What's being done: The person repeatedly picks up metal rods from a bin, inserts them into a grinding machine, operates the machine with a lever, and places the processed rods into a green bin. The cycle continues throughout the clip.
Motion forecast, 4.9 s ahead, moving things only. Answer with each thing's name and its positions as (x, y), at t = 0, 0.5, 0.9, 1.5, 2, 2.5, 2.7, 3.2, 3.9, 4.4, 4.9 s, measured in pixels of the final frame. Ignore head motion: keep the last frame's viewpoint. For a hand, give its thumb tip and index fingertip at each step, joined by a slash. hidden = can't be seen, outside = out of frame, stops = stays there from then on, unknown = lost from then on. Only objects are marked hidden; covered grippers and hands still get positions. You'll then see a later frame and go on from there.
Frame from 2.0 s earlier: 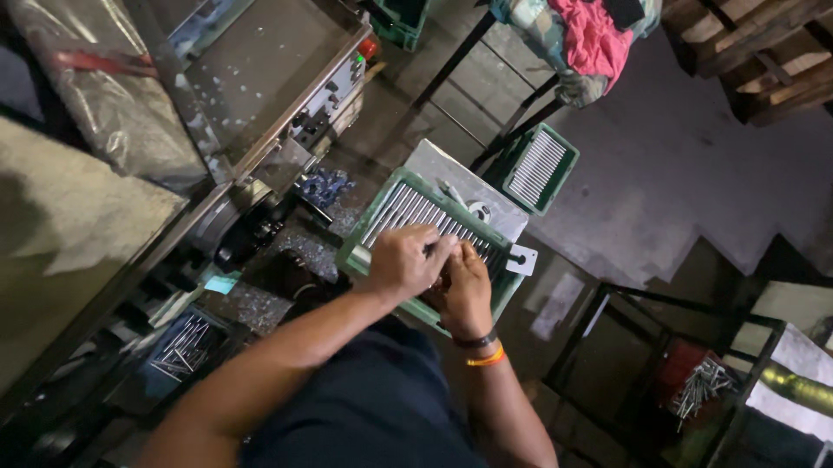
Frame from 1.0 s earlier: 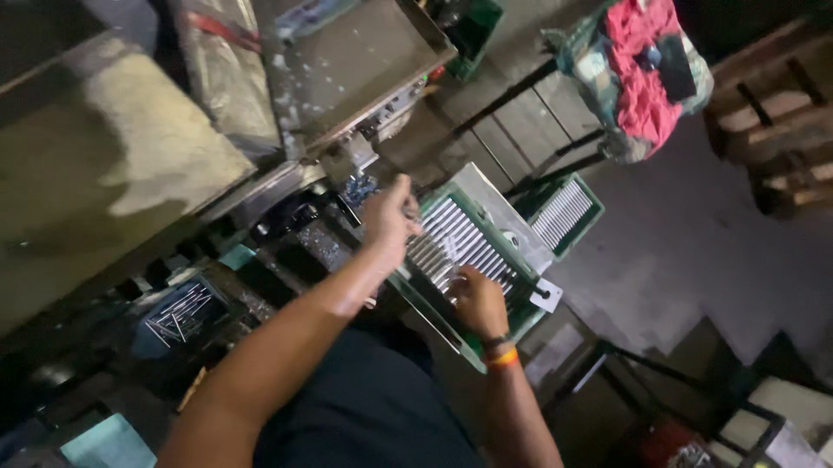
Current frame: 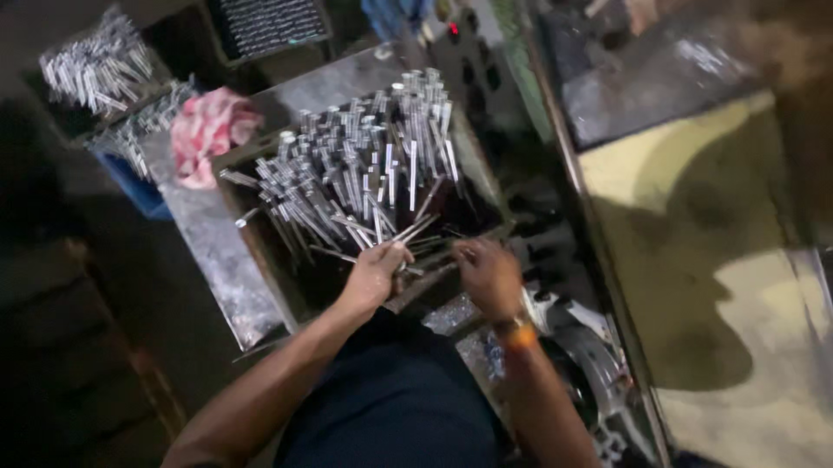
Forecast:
small metal drive dog clamp: (400, 264) (319, 184) (414, 214) (537, 301) (592, 366) hidden hidden hidden hidden hidden hidden
steel rod: hidden (398, 166) (428, 226) (528, 314) hidden hidden hidden hidden hidden hidden outside
thin metal tightening key: hidden hidden hidden (539, 299) hidden hidden hidden hidden hidden hidden outside
left hand: (401, 242)/(411, 262) (333, 197)/(344, 194) (416, 209)/(430, 217) (519, 276)/(503, 295) (556, 350)/(535, 342) (570, 341)/(551, 331) (511, 206)/(485, 215) (486, 181)/(456, 198) (486, 174)/(459, 189) (650, 213)/(637, 222) outside
right hand: (461, 256)/(459, 249) (391, 194)/(390, 181) (454, 254)/(443, 238) (560, 303)/(540, 310) (581, 338)/(566, 358) (629, 384)/(603, 398) (653, 465)/outside outside outside outside outside

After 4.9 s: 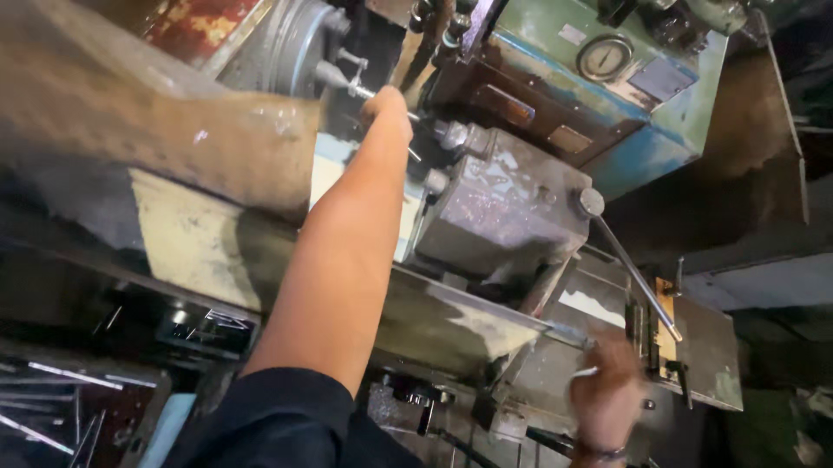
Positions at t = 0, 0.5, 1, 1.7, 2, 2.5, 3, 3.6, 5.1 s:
steel tailstock lever: (635, 273) (624, 256) (623, 257) (621, 253) stops
small metal drive dog clamp: hidden (351, 96) (357, 88) (329, 64) (319, 84) (319, 84) hidden hidden hidden
small metal drive dog clamp: (354, 85) (360, 84) (344, 94) (328, 89) (307, 91) (480, 263) outside outside outside
steel rod: (387, 104) (390, 105) (391, 110) (370, 103) (336, 107) (420, 130) (604, 450) outside outside
steel rod: (405, 147) (378, 110) (395, 97) (376, 88) (364, 103) (364, 103) hidden hidden hidden
thin metal tightening key: (586, 373) hidden hidden hidden hidden hidden hidden outside outside
left hand: (398, 135)/(389, 122) (371, 90)/(370, 101) (377, 78)/(376, 82) (355, 79)/(358, 84) (348, 69)/(353, 74) (424, 95)/(428, 101) (613, 467)/(603, 456) outside outside
right hand: (595, 356)/(596, 340) (634, 309)/(658, 302) (635, 310)/(657, 304) (623, 327)/(673, 301) (559, 405)/(580, 381) (497, 440)/(494, 422) outside outside outside

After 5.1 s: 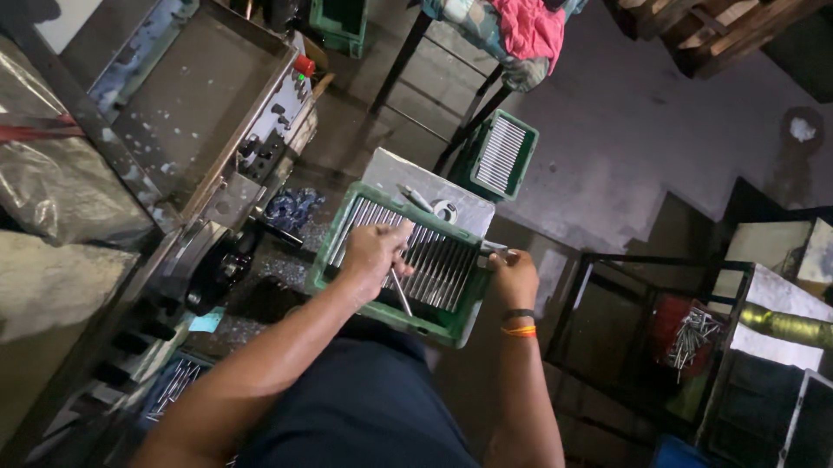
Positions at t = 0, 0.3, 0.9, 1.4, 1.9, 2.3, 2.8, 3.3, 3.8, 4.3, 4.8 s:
small metal drive dog clamp: (389, 234) (409, 247) (389, 209) (208, 266) outside outside outside outside outside outside outside
steel rod: (397, 283) (404, 262) (396, 242) (407, 248) hidden hidden hidden hidden hidden hidden hidden
thin metal tightening key: (502, 256) (447, 248) (407, 221) hidden hidden hidden hidden hidden outside outside hidden
left hand: (407, 221)/(402, 244) (429, 237)/(414, 254) (381, 173)/(386, 201) (183, 246)/(198, 257) outside outside outside outside outside outside outside
right hand: (497, 256)/(513, 253) (459, 249)/(446, 251) (399, 233)/(409, 247) (402, 260)/(419, 238) (389, 258)/(401, 225) outside outside outside outside outside (106, 461)/(129, 466)

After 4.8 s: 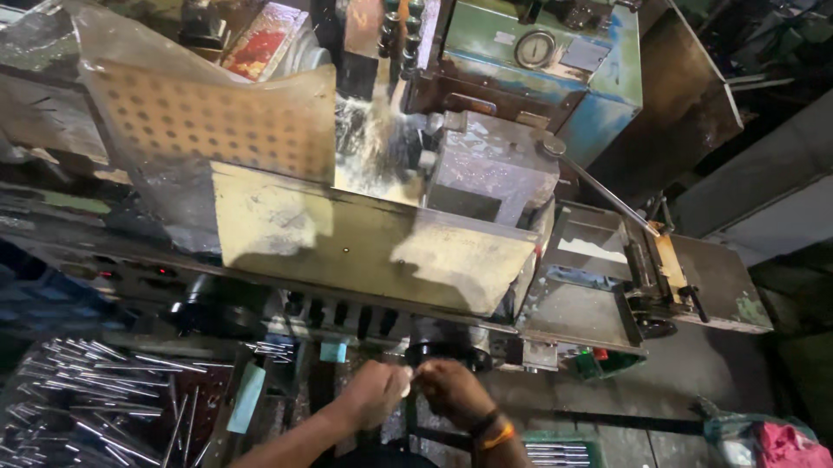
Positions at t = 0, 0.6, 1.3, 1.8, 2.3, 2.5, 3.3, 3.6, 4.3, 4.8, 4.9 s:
small metal drive dog clamp: hidden hidden (391, 94) (391, 94) (391, 94) (391, 94) (371, 92) (371, 88) (349, 104) (543, 86) (649, 76)
small metal drive dog clamp: (406, 377) hidden hidden hidden hidden hidden (382, 83) (382, 76) (373, 91) stops
steel rod: hidden hidden (412, 107) (412, 107) (412, 107) (403, 108) (389, 114) (389, 112) (356, 127) (481, 137) (528, 140)
steel rod: hidden hidden hidden hidden (464, 94) (435, 125) (407, 93) (408, 90) (393, 101) stops
left hand: (406, 377)/(396, 394) (352, 327)/(349, 338) (225, 334)/(213, 366) (218, 306)/(227, 326) (408, 61)/(419, 83) (384, 101)/(397, 106) (380, 98)/(380, 101) (380, 94)/(382, 96) (336, 114)/(342, 123) unknown
right hand: (425, 371)/(423, 384) (523, 360)/(522, 355) (553, 373)/(536, 360) (560, 358)/(531, 341) (526, 319)/(484, 305) (599, 253)/(585, 229) (627, 249)/(642, 245) (624, 259)/(645, 250) (544, 375)/(551, 353) (502, 382)/(510, 367) (511, 389)/(512, 381)

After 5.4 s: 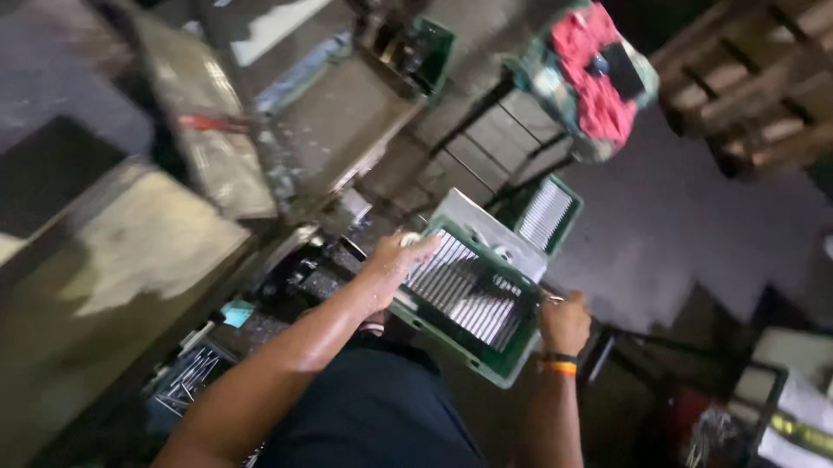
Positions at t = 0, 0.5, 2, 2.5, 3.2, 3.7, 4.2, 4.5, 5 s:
flat metal snap gauge: (548, 296) (491, 287) (550, 292) (547, 289) (547, 289) (547, 289) hidden hidden hidden
small metal drive dog clamp: (410, 242) (457, 249) (481, 266) (475, 284) (472, 234) (215, 347) outside outside outside
steel rod: (402, 263) (470, 301) (469, 317) (468, 295) (469, 277) (463, 282) hidden hidden hidden
thin metal tightening key: (554, 299) (488, 283) (564, 299) hidden hidden hidden hidden hidden hidden
left hand: (435, 238)/(432, 252) (466, 237)/(461, 266) (486, 255)/(477, 276) (499, 270)/(468, 282) (457, 193)/(466, 218) (215, 303)/(228, 326) outside outside outside
right hand: (546, 294)/(558, 294) (487, 296)/(486, 286) (553, 295)/(568, 296) (485, 278)/(476, 294) (472, 286)/(474, 282) (459, 284)/(473, 274) (290, 344)/(288, 335) outside outside

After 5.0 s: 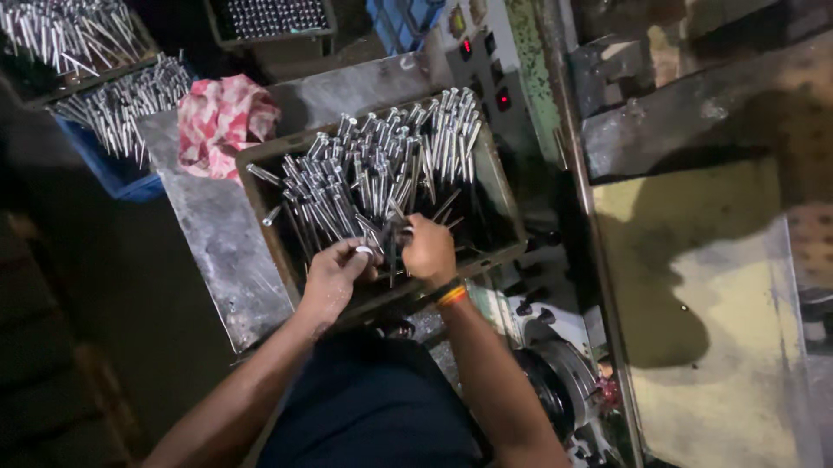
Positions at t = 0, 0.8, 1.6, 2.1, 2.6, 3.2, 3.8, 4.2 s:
small metal drive dog clamp: (364, 252) (539, 338) (633, 448) hidden hidden (541, 245) hidden hidden
steel rod: (401, 218) (529, 350) hidden hidden hidden hidden outside outside
left hand: (365, 250)/(375, 249) (542, 317)/(546, 341) (637, 455)/(610, 442) (537, 267)/(504, 267) (533, 243)/(492, 252) (553, 262)/(536, 237) outside outside
right hand: (414, 235)/(409, 223) (548, 367)/(550, 371) (647, 445)/(637, 463) outside outside outside outside outside

